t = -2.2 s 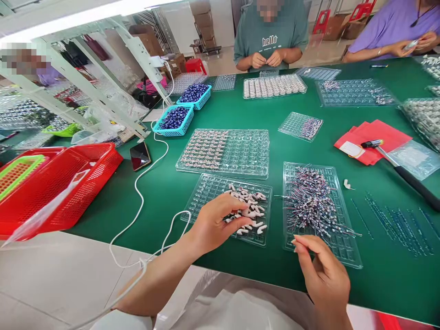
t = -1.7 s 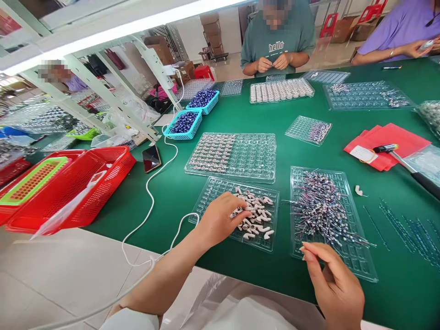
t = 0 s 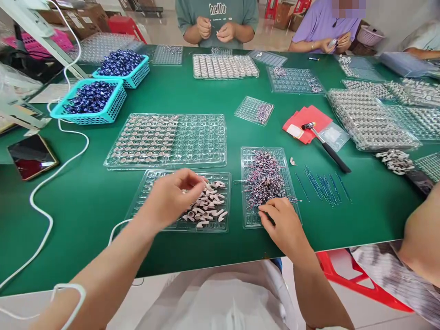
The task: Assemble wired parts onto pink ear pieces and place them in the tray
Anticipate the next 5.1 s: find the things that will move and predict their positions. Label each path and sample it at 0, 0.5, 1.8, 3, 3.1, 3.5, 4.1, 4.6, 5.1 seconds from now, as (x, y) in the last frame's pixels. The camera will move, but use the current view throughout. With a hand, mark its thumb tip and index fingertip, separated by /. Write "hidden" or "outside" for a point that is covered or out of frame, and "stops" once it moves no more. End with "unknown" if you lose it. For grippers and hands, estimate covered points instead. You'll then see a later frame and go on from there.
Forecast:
pink ear piece: (205, 182) (239, 213) hidden (224, 215) (224, 215) (227, 219) (228, 217) (228, 215) hidden
left hand: (202, 183)/(198, 185) (235, 211)/(240, 214) (241, 213)/(243, 218) (246, 218)/(241, 225) (246, 218)/(241, 225) (248, 217)/(243, 228) (246, 216)/(241, 226) (230, 213)/(251, 207) (240, 205)/(245, 195)
right hand: (262, 212)/(258, 210) (261, 206)/(258, 210) (249, 222)/(247, 218) (256, 223)/(252, 223) (257, 223)/(253, 224) (259, 222)/(255, 223) (261, 221)/(258, 221) stops

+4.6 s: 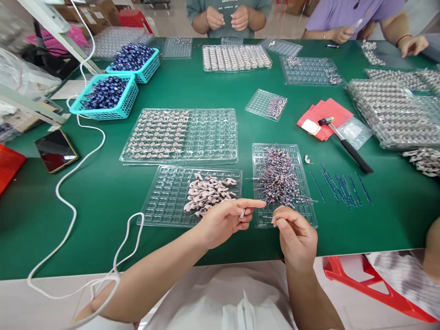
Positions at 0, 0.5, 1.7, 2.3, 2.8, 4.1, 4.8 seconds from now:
pink ear piece: (242, 214) hidden (252, 203) (253, 208) (254, 209) (255, 210) (257, 211)
left hand: (244, 213)/(265, 207) (254, 204)/(259, 194) (256, 200)/(261, 201) (262, 207)/(261, 209) (262, 212)/(261, 209) (258, 212)/(262, 209) (258, 212)/(260, 210)
right hand: (279, 220)/(277, 219) (277, 219)/(275, 220) (275, 219)/(273, 216) (275, 218)/(273, 214) (274, 218)/(272, 214) (270, 218)/(268, 215) (268, 218)/(264, 216)

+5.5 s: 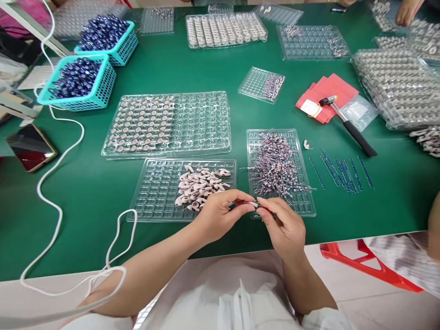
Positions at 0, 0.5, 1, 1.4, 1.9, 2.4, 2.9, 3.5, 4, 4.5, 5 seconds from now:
pink ear piece: (254, 204) (254, 205) (255, 206) (255, 209) (256, 209) (256, 209) (260, 205) (260, 206) (242, 205) (159, 140) (162, 141)
left hand: (252, 206)/(255, 203) (254, 206)/(255, 204) (254, 208)/(256, 206) (253, 209)/(258, 208) (253, 209)/(258, 210) (254, 209)/(256, 209) (257, 216)/(260, 198) (248, 206)/(258, 206) (239, 204)/(241, 203) (167, 143)/(169, 139) (165, 142)/(160, 144)
right hand: (261, 211)/(257, 201) (263, 213)/(260, 208) (261, 213)/(258, 207) (262, 213)/(257, 208) (262, 214)/(257, 209) (262, 215)/(257, 208) (269, 209)/(267, 212) (270, 207)/(269, 215) (259, 217)/(255, 213) (261, 218)/(256, 212) (274, 214)/(269, 211)

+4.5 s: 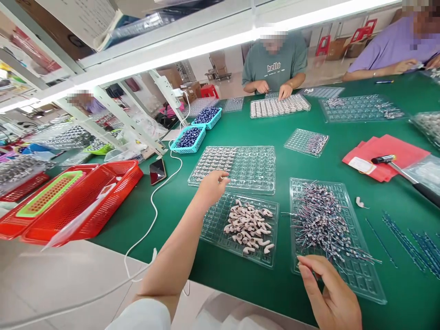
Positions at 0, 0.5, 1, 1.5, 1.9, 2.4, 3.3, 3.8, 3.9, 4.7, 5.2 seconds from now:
pink ear piece: hidden hidden (242, 186) (296, 259) hidden hidden hidden hidden hidden hidden hidden
thin wired part: hidden hidden hidden (321, 249) (312, 252) (305, 259) (301, 257) (300, 258) (300, 260) (300, 263) (307, 266)
left hand: (229, 181)/(230, 178) (225, 178)/(220, 180) (241, 188)/(237, 191) (295, 255)/(301, 257) (292, 249)/(296, 253) (306, 260)/(309, 258) (294, 258)/(297, 262) (297, 256)/(294, 263) (298, 257)/(293, 263) stops
right hand: (303, 270)/(298, 263) (319, 272)/(313, 264) (330, 252)/(325, 249) (325, 246)/(325, 251) (314, 258)/(311, 246) (310, 262)/(305, 259) (306, 266)/(303, 258) (304, 265)/(303, 259) (303, 264)/(302, 259) (305, 269)/(303, 265) (319, 271)/(317, 268)

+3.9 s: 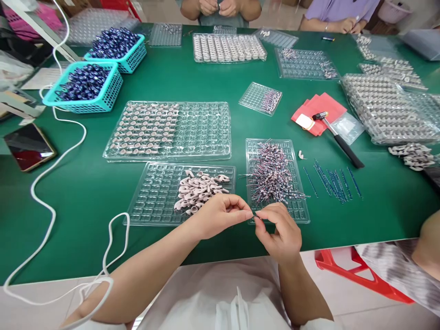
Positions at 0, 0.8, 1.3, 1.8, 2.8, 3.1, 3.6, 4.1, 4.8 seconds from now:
pink ear piece: hidden hidden hidden (238, 204) (250, 208) (249, 206) (249, 207) (251, 208) (254, 210)
thin wired part: (255, 215) (255, 219) (261, 219) (264, 217) (263, 210) (262, 210) (260, 210) (256, 210) hidden
left hand: (253, 215)/(249, 220) (254, 218)/(248, 222) (254, 217)/(247, 221) (242, 210)/(256, 200) (257, 212)/(256, 209) (257, 212)/(255, 208) (252, 211)/(257, 203) (252, 209)/(260, 201) (249, 212)/(259, 201)
right hand: (257, 218)/(256, 216) (259, 221)/(257, 220) (270, 220)/(269, 219) (271, 218)/(271, 218) (270, 215)/(269, 215) (268, 216)/(268, 214) (265, 214)/(264, 214) (260, 213)/(257, 215) (256, 216)/(250, 212)

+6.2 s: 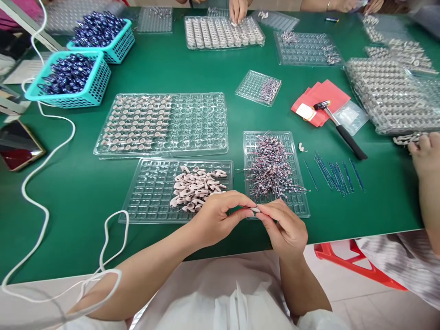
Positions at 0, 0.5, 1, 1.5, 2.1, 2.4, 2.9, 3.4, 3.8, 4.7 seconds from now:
pink ear piece: (255, 210) (256, 210) (217, 186) (147, 129) hidden hidden hidden hidden hidden hidden
pink ear piece: hidden hidden hidden hidden (160, 131) (195, 153) (257, 215) hidden hidden (234, 208)
thin wired part: hidden hidden hidden hidden hidden hidden (278, 194) (261, 205) (253, 211) (255, 214)
left hand: (251, 211)/(259, 211) (251, 211)/(258, 209) (215, 187)/(218, 188) (151, 133)/(152, 131) (159, 131)/(157, 136) (192, 154)/(189, 154) (257, 216)/(259, 216) (252, 212)/(253, 206) (251, 209)/(250, 215) (257, 214)/(247, 220)
right hand: (261, 215)/(259, 209) (260, 216)/(259, 208) (261, 214)/(262, 201) (261, 214)/(259, 207) (290, 206)/(287, 201) (287, 198)/(282, 195) (283, 197)/(280, 198) (270, 212)/(267, 213) (257, 216)/(252, 215) (261, 217)/(257, 217)

